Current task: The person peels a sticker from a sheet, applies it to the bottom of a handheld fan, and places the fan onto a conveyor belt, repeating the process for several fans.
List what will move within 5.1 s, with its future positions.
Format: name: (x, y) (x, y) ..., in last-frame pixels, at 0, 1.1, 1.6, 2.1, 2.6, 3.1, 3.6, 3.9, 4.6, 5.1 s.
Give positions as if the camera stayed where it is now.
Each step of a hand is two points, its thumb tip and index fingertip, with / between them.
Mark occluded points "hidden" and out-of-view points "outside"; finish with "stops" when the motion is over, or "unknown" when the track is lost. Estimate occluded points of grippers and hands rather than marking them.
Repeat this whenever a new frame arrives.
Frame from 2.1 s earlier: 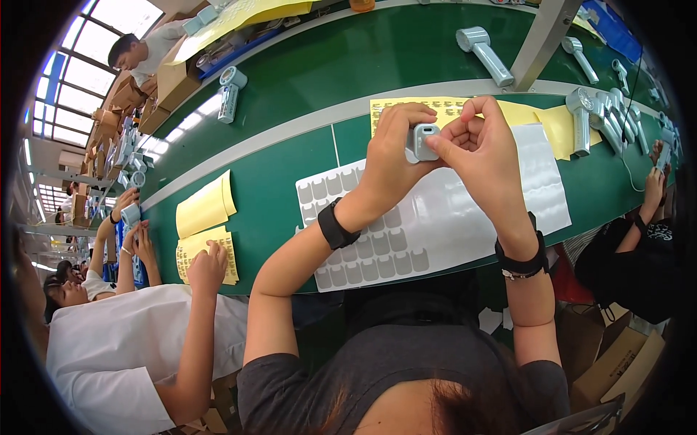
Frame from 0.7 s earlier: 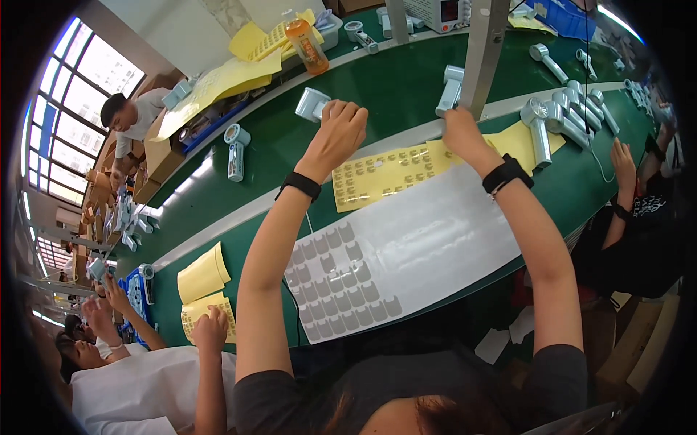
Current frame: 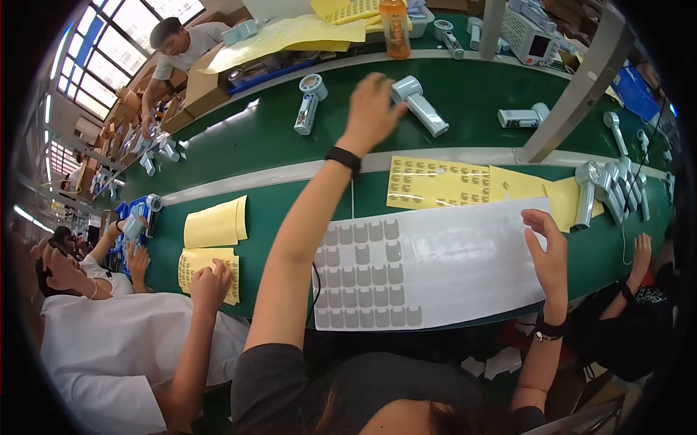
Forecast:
light blue handheld fan: (308, 103) (393, 159) (431, 206) (426, 207) (428, 208) (428, 207) (426, 209) (421, 206) (413, 126) (413, 99)
gray notched sticker: (414, 316) (414, 316) (443, 288) (436, 217) (433, 216) (432, 216) (430, 217) (421, 212) hidden hidden
left hand: (397, 105)/(385, 84) (419, 173)/(391, 138) (436, 228)/(438, 185) (419, 236)/(434, 186) (417, 237)/(437, 190) (417, 238)/(436, 191) (425, 238)/(437, 191) (439, 232)/(435, 194) (444, 150)/(445, 139) (445, 127)/(438, 124)
right hand: (524, 233)/(524, 213) (429, 313)/(428, 308) (449, 291)/(458, 284) (442, 212)/(463, 181) (439, 209)/(465, 182) (438, 209)/(464, 182) (434, 207)/(468, 184) (438, 203)/(460, 189) (491, 237)/(497, 231) (493, 242)/(495, 238)

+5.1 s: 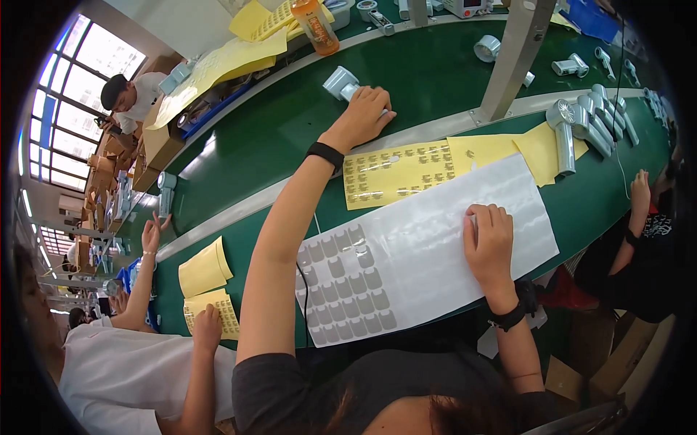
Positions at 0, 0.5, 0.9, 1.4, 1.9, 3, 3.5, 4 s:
light blue handheld fan: (353, 92) (341, 114) stops
light blue handheld fan: (166, 194) (166, 194) (166, 194) (166, 194) (166, 194) (166, 194) (203, 158) (229, 193)
gray notched sticker: (355, 233) (355, 233) (355, 233) (355, 233) (355, 233) (366, 214) (374, 206) (388, 187)
left hand: (392, 110)/(385, 109) (385, 423)/(424, 397) outside (376, 300)/(371, 267) (385, 302)/(380, 269) (297, 216)/(282, 195) (221, 177)/(203, 182) (247, 143)/(230, 149)
right hand: (471, 218)/(472, 213) (472, 219)/(471, 212) (472, 220)/(471, 213) (481, 237)/(480, 231) (372, 225)/(368, 218) (376, 210)/(379, 203) (383, 203)/(386, 196) (399, 181)/(402, 174)

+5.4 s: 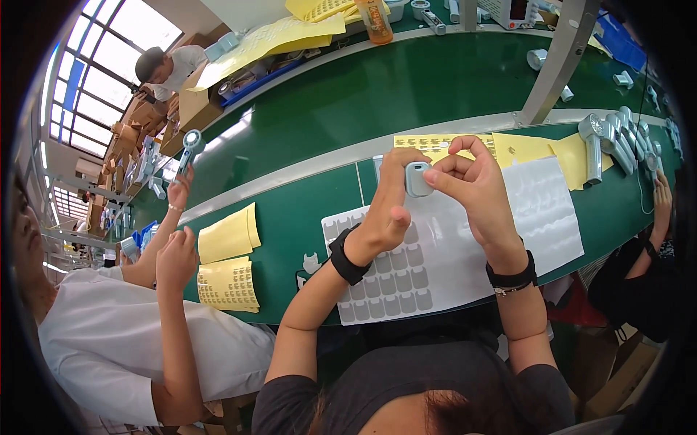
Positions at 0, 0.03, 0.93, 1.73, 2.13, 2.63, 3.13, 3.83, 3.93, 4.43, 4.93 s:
light blue handheld fan: (415, 177) (412, 180) (417, 179) (437, 175) (346, 112) (344, 97) (391, 90) stops
light blue handheld fan: hidden hidden (214, 158) (214, 158) (214, 158) (214, 158) (232, 140) (411, 162) (435, 179) (432, 186) (426, 187)
gray notched sticker: (409, 234) (409, 234) (409, 234) (409, 234) (409, 234) (409, 235) (407, 240) (462, 212) (470, 200) (433, 194) (433, 194)
left hand: (396, 209)/(423, 159) (397, 211)/(424, 159) (403, 218)/(421, 157) (416, 183)/(420, 169) (391, 113)/(388, 107) (374, 119)/(373, 105) (243, 154)/(227, 161) (432, 162)/(411, 139) (445, 186)/(432, 153) (441, 198)/(432, 167) (443, 198)/(433, 169)
right hand: (428, 173)/(447, 149) (429, 173)/(448, 149) (425, 177)/(451, 154) (450, 186)/(466, 177) (422, 233)/(418, 222) (421, 239)/(420, 231) (418, 238)/(422, 231) (464, 208)/(472, 195) (471, 198)/(479, 178) (442, 192)/(468, 167) (437, 193)/(467, 169)

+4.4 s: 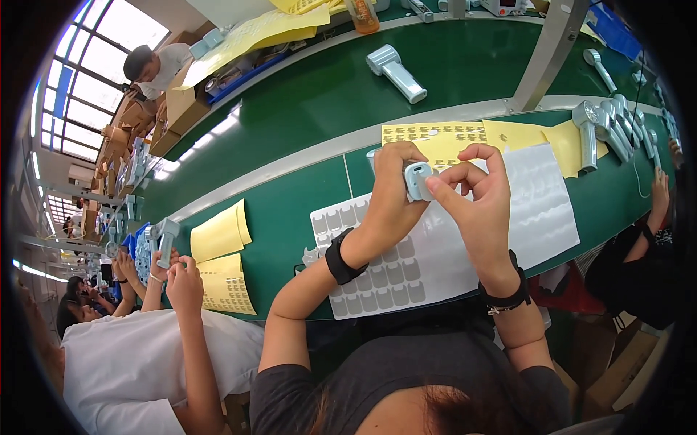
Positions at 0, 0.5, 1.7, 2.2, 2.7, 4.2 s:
light blue handheld fan: (415, 179) (410, 180) (418, 185) (424, 187) (425, 184) (385, 73)
light blue handheld fan: hidden hidden hidden (189, 163) (189, 163) (212, 141)
left hand: (432, 188)/(421, 157) (434, 188)/(421, 158) (433, 191)/(424, 162) (440, 203)/(427, 165) (442, 199)/(430, 161) (219, 157)/(202, 164)
right hand: (431, 182)/(458, 156) (426, 184)/(457, 158) (426, 189)/(455, 165) (433, 171)/(440, 146) (473, 182)/(474, 174) (415, 247)/(414, 237)

